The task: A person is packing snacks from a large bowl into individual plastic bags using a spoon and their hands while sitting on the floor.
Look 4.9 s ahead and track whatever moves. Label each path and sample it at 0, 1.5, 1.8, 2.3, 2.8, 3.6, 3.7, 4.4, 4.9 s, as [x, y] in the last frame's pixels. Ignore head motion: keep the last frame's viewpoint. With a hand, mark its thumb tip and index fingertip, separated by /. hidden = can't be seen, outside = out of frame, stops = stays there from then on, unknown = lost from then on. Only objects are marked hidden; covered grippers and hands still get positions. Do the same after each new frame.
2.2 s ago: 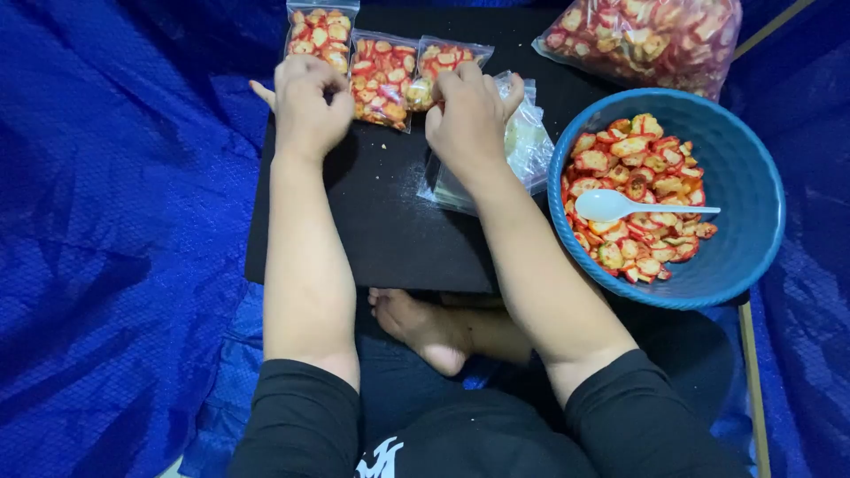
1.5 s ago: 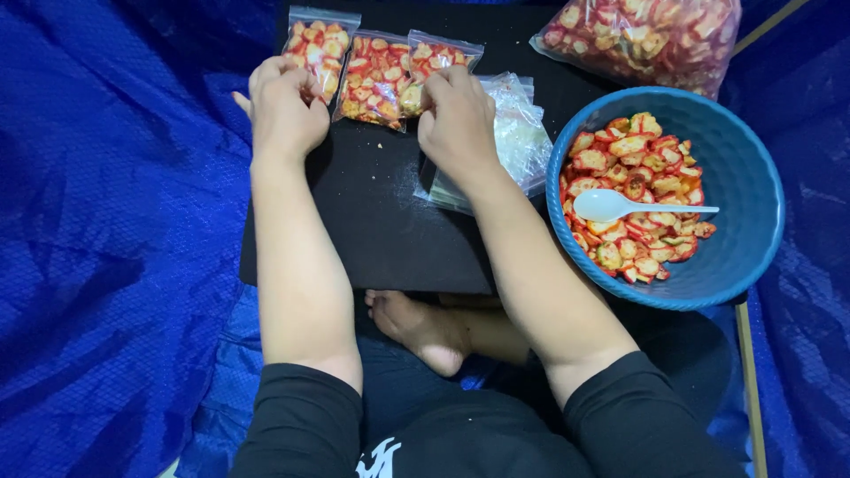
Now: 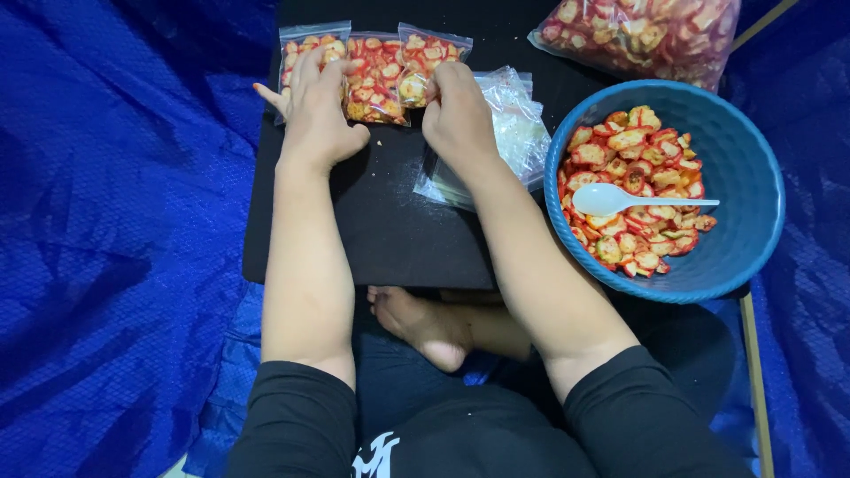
small filled snack bag: [375, 80] [362, 77] [359, 78] [364, 78] [359, 76] [369, 78] [368, 74] [367, 74] [374, 60]
small filled snack bag: [429, 62] [417, 59] [416, 67] [419, 67] [412, 68] [420, 66] [422, 60] [415, 67] [430, 73]
left hand: [357, 133]/[350, 70] [303, 86]/[284, 60] [307, 77]/[305, 52] [350, 92]/[329, 56] [283, 53]/[289, 34] [337, 69]/[315, 31] [335, 72]/[318, 44] [340, 68]/[327, 37] [424, 109]/[394, 66]
right hand: [439, 102]/[434, 94] [398, 134]/[390, 88] [397, 121]/[391, 100] [401, 126]/[399, 78] [418, 110]/[410, 93] [412, 113]/[409, 81] [411, 120]/[408, 87] [438, 94]/[433, 55] outside

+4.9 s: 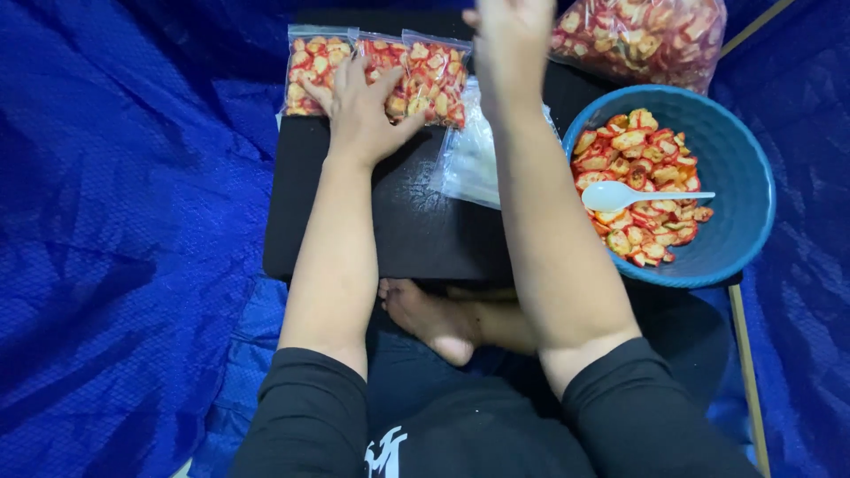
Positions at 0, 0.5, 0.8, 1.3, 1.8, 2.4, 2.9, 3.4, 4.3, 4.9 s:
small filled snack bag: [317, 69] [317, 69] [317, 69] [316, 71] [321, 65] [319, 87] stops
small filled snack bag: [381, 66] [379, 68] [380, 78] [377, 82] [377, 82] [372, 75] [372, 71] [381, 87] stops
clear zip bag: hidden hidden hidden hidden hidden [483, 150] [489, 161] [486, 167] [494, 175] [489, 209]
left hand: [430, 114]/[400, 72] [434, 132]/[397, 72] [369, 75]/[365, 54] [284, 83]/[297, 53] [297, 65]/[321, 74] [414, 128]/[410, 83] [401, 98]/[404, 67] [369, 112]/[373, 124] [432, 153]/[409, 125] [384, 208]/[359, 179]
right hand: outside [435, 85]/[418, 62] [455, 94]/[427, 45] [445, 120]/[429, 78] [446, 130]/[430, 89] [478, 226]/[464, 184] [480, 231]/[478, 206] [488, 241]/[478, 230] [484, 235]/[476, 245] [489, 281]/[492, 267]

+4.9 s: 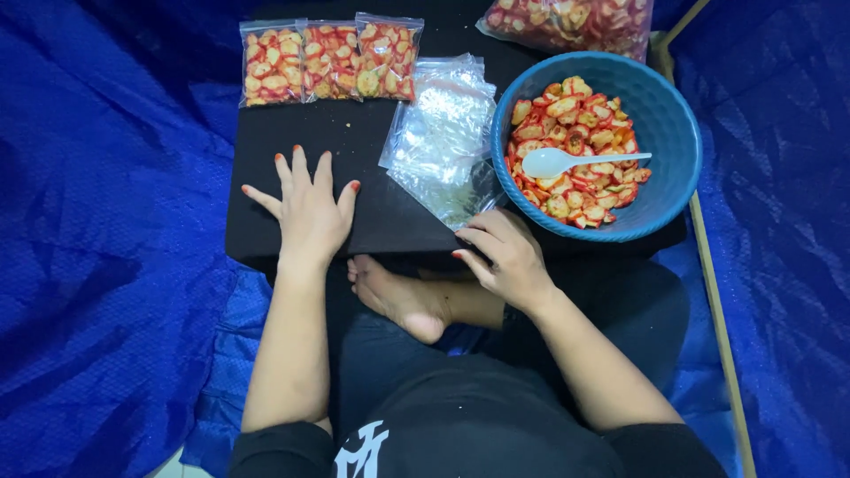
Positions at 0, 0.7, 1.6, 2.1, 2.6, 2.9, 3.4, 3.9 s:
small filled snack bag: [331, 61] [336, 50] [352, 72] stops
clear zip bag: [449, 175] [452, 168] [418, 217] [413, 222] stops
left hand: [352, 184]/[326, 156] [358, 94]/[356, 92] [442, 254]/[443, 244] [434, 242]/[429, 251] [429, 233]/[436, 249] [440, 240]/[437, 257] [442, 249]/[430, 265] [438, 239]/[430, 249]
right hand: [456, 247]/[458, 233] [453, 247]/[457, 228] [450, 258]/[436, 256] [465, 250]/[468, 233] [457, 253]/[451, 243] [455, 252]/[451, 238] [453, 256]/[451, 244] [449, 263]/[441, 263]

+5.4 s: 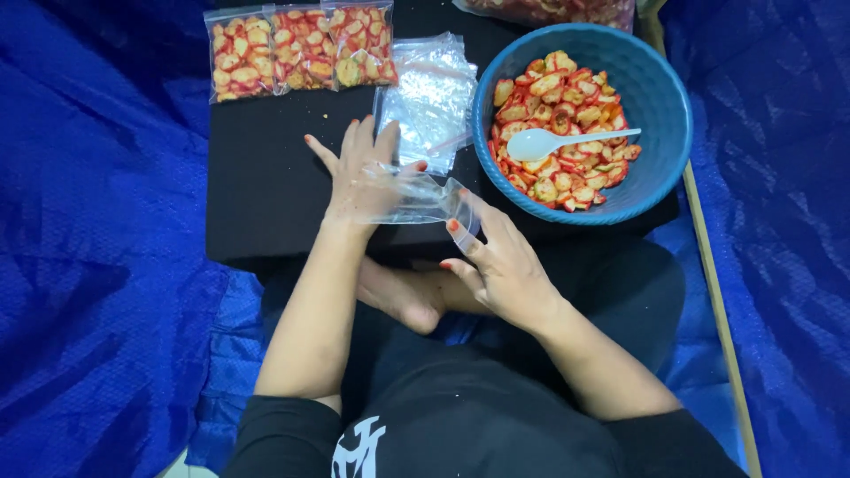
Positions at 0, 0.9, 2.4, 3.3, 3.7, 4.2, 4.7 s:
clear zip bag: [418, 199] [412, 224] [428, 223] [439, 148] [455, 149] [459, 143] [463, 143]
white plastic spoon: [558, 141] [558, 141] [558, 141] [558, 141] [558, 133] [569, 123] [620, 102]
left hand: [418, 161]/[393, 124] [420, 308]/[415, 184] [431, 278]/[442, 186] [464, 219]/[448, 90] [476, 219]/[461, 93] [489, 209]/[471, 80] [486, 198]/[468, 102]
right hand: [442, 258]/[441, 218] [434, 262]/[401, 248] [415, 246]/[392, 228] [558, 221]/[549, 211] [584, 141]/[585, 143] [605, 135]/[603, 133] [642, 131]/[636, 111]

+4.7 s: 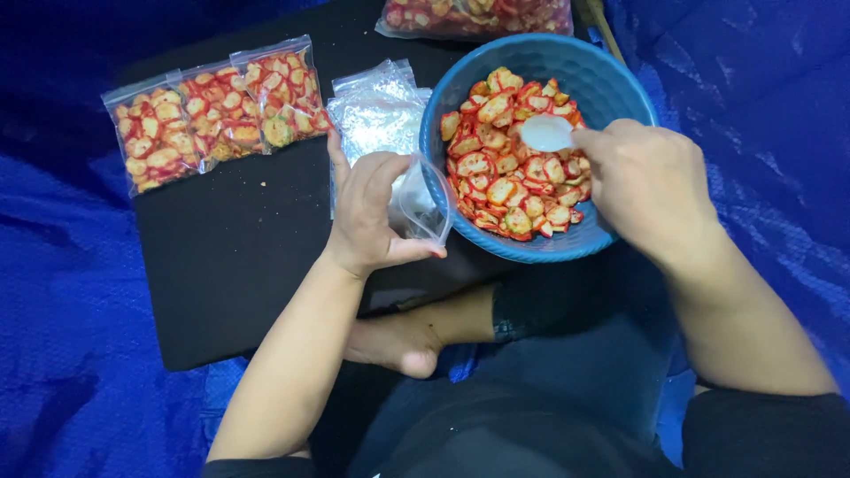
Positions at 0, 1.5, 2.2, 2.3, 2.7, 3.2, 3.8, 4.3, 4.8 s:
white plastic spoon: [564, 135] [539, 156] [472, 155] [473, 155] [539, 151] [535, 188] [539, 166] [480, 159] [615, 149]
red-edged snack chip: hidden [508, 166] [428, 172] [428, 177] [398, 218] hidden hidden hidden hidden
red-edged snack chip: hidden hidden hidden hidden hidden [493, 194] [486, 168] [410, 213] hidden
right hand: [593, 156]/[583, 136] [587, 164]/[553, 147] [525, 169]/[484, 145] [520, 166]/[488, 147] [590, 167]/[558, 136] [563, 203]/[550, 184] [588, 169]/[557, 159] [533, 170]/[498, 150] [649, 122]/[659, 133]

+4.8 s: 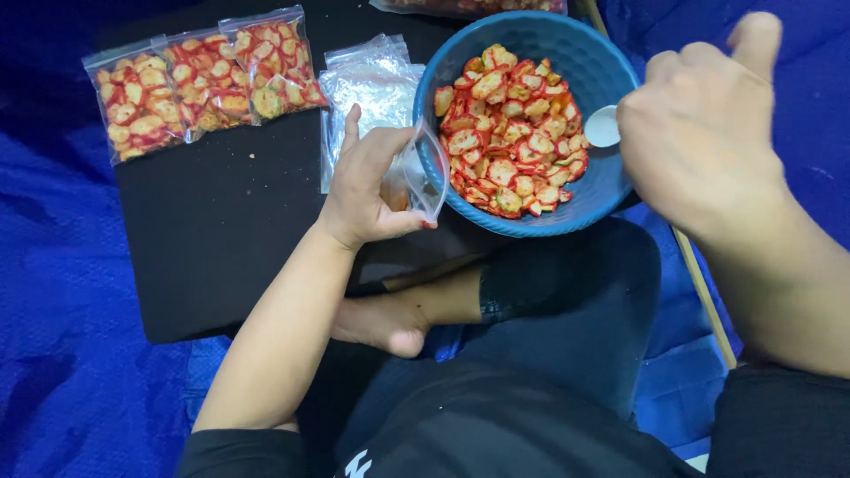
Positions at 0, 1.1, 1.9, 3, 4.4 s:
white plastic spoon: [611, 125] [561, 71] [505, 112] [502, 134] [508, 137]
right hand: [644, 101]/[653, 112] [593, 78]/[585, 64] [561, 121]/[543, 114] [536, 131]/[526, 137] [547, 140]/[544, 128]

